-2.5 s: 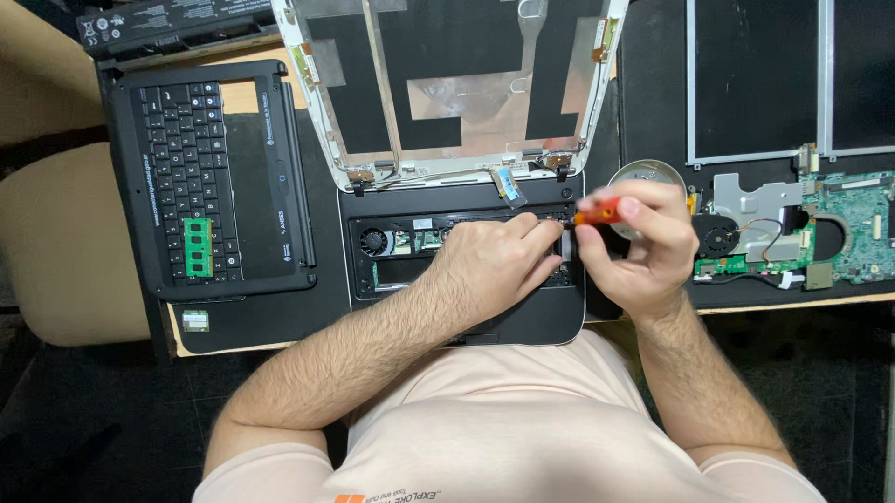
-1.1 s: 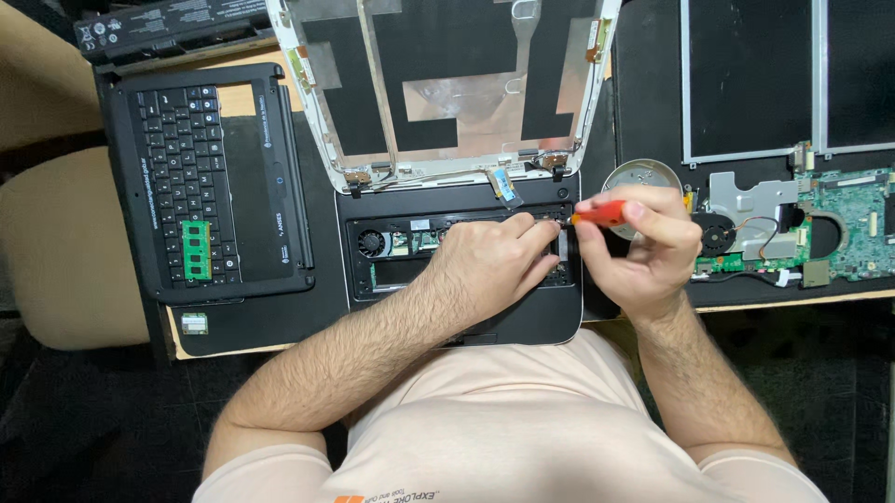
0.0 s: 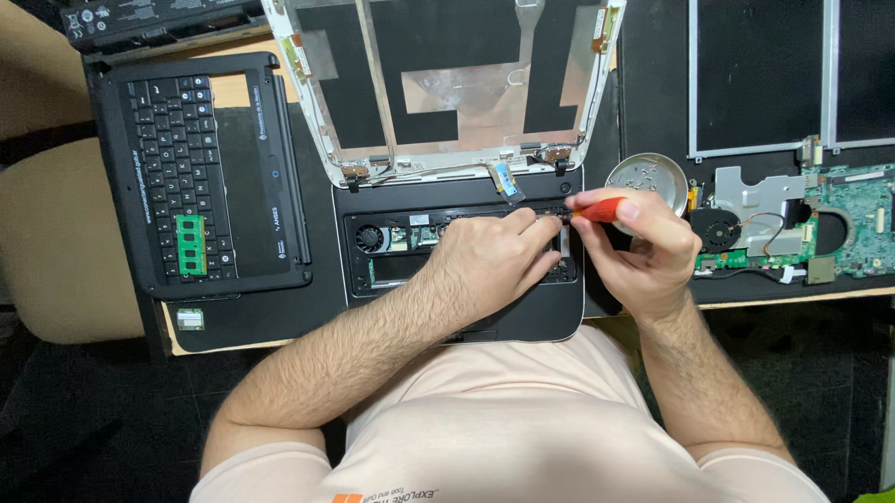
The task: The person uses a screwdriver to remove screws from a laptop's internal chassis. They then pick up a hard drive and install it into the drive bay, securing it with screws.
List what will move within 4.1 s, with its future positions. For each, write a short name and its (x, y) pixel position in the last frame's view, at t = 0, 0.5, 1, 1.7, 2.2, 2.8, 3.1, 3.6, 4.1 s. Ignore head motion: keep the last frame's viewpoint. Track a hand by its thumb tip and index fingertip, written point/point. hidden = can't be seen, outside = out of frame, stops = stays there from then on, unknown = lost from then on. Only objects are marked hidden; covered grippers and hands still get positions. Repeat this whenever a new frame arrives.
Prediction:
orange-red handled screwdriver: (598, 211) (596, 222) (719, 249) (737, 221) (720, 197) (738, 197) (748, 197) (655, 214) (589, 232)
left hand: (549, 250)/(553, 222) (549, 250)/(550, 225) (557, 255)/(558, 224) (493, 281)/(483, 274) (486, 275)/(486, 270) (487, 278)/(479, 272) (487, 280)/(479, 274) (481, 273)/(471, 280) (502, 267)/(492, 257)
right hand: (571, 214)/(620, 205) (571, 220)/(620, 219) (698, 240)/(793, 259) (705, 212)/(796, 238) (686, 193)/(762, 208) (710, 190)/(796, 206) (717, 188)/(814, 207) (654, 220)/(710, 191) (582, 242)/(635, 203)

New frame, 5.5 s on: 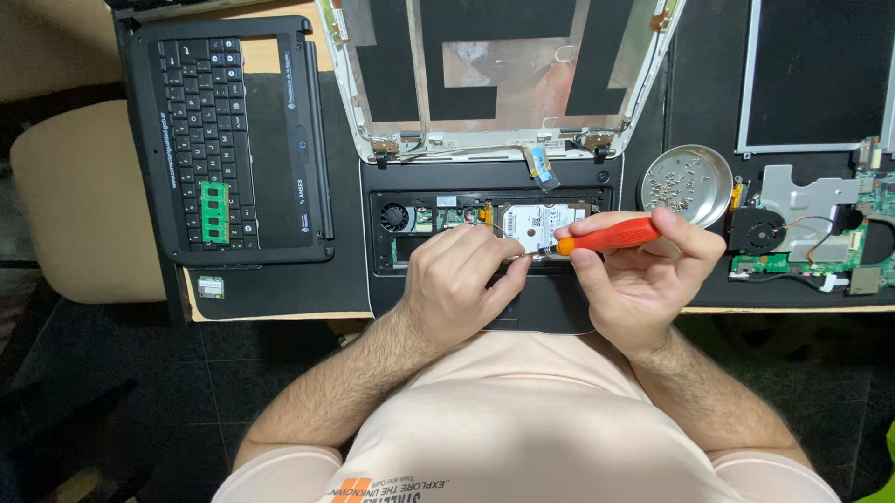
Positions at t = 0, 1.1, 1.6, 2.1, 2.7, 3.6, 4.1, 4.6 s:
orange-red handled screwdriver: (601, 239) (531, 242) (506, 260) (499, 260) (491, 265) (491, 271) (498, 271) (491, 274)
left hand: (524, 248)/(515, 258) (474, 288)/(470, 286) stops
right hand: (580, 252)/(660, 222) (518, 259)/(558, 217) (494, 268)/(513, 246) (488, 266)/(504, 249) (481, 273)/(493, 259) (487, 269)/(482, 272) (496, 270)/(500, 268) (488, 276)/(486, 273)

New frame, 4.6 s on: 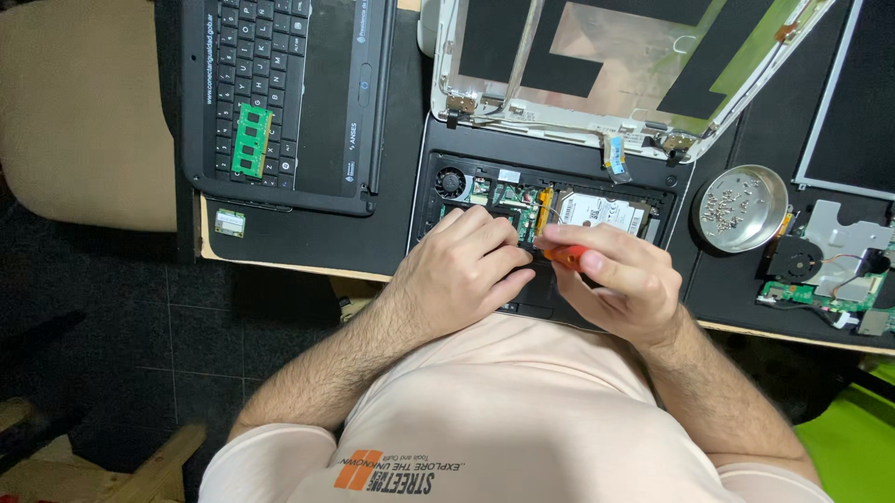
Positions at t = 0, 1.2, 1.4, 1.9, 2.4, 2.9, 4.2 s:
right hand: (549, 257)/(572, 252) (555, 261)/(575, 254) (554, 256)/(563, 241) (557, 253)/(579, 247) (553, 259)/(581, 250) (552, 259)/(578, 250) (560, 266)/(570, 275)

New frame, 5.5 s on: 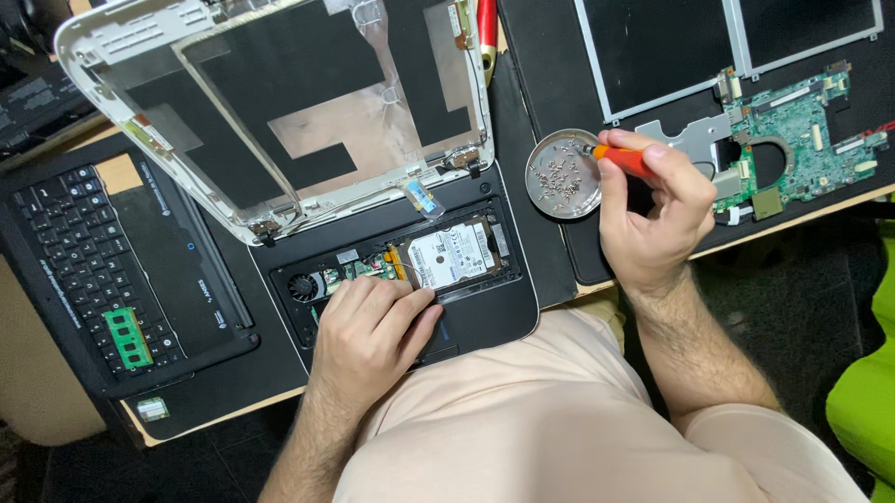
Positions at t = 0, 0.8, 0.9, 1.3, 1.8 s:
orange-red handled screwdriver: (624, 159) (637, 162) (636, 163) (553, 192) (452, 250)
left hand: (435, 302)/(433, 294) (439, 306)/(426, 302) (439, 306)/(426, 302) (413, 301)/(404, 306) (399, 301)/(382, 298)
right hand: (603, 154)/(651, 146) (621, 158)/(669, 157) (621, 162)/(674, 157) (542, 196)/(598, 152) (449, 259)/(479, 216)

